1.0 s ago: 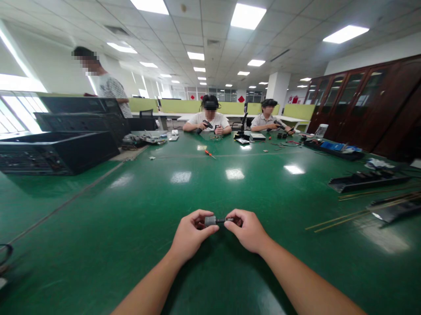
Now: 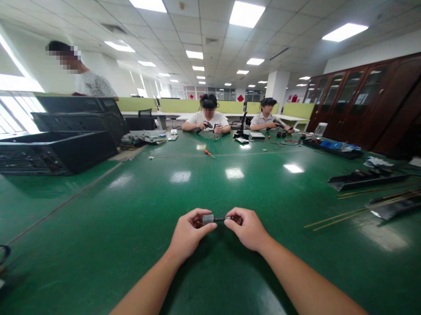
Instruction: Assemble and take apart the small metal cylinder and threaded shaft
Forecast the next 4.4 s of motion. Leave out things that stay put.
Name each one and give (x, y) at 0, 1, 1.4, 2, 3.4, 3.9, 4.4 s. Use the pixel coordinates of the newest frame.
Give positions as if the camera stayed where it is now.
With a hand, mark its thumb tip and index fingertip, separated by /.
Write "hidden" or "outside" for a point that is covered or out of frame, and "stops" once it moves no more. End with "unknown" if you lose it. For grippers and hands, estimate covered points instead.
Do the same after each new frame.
metal cylinder with threaded shaft: (210, 219) (210, 218) (209, 218) (209, 217) (172, 212) (120, 257) outside
right hand: (227, 222)/(225, 221) (228, 220)/(226, 219) (229, 220)/(227, 219) (229, 219)/(228, 219) (232, 208)/(238, 226) (228, 213)/(233, 226) (222, 245)/(219, 242)

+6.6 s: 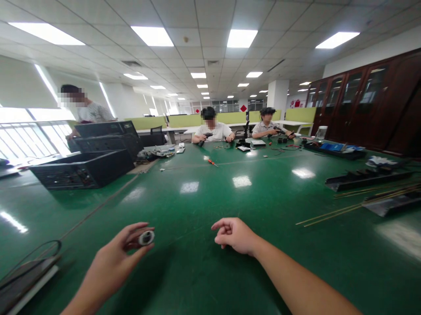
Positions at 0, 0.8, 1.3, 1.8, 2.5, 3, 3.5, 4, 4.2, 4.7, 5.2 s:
right hand: (217, 241)/(213, 230) (228, 231)/(223, 223) (223, 230)/(220, 227) (223, 228)/(221, 228) (224, 229)/(221, 228) (223, 227)/(222, 228) (224, 227)/(222, 227) (225, 226)/(223, 225) stops

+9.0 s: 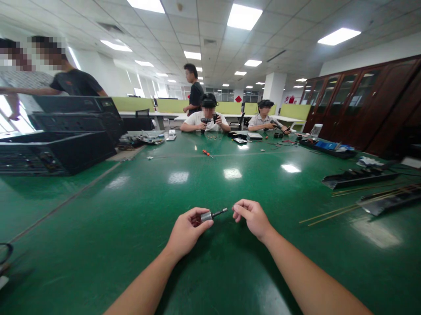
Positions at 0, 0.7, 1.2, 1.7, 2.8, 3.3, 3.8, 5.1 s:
metal cylinder with threaded shaft: (209, 216) hidden hidden outside outside (73, 278) (104, 253) (215, 226)
right hand: (234, 205)/(234, 211) (229, 208)/(228, 220) (228, 210)/(227, 219) (215, 250)/(207, 250) (220, 225)/(213, 236) (219, 228)/(213, 238) (218, 228)/(212, 230) (222, 230)/(218, 226)

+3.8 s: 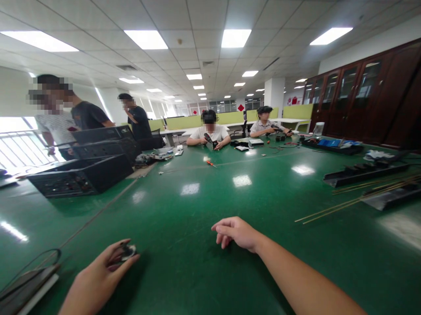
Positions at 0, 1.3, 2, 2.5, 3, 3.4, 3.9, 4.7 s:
metal cylinder with threaded shaft: (126, 253) (216, 229) stops
left hand: (137, 254)/(131, 243) (219, 235)/(219, 226) stops
right hand: (215, 229)/(212, 233) (221, 233)/(219, 229) (223, 233)/(220, 231) stops

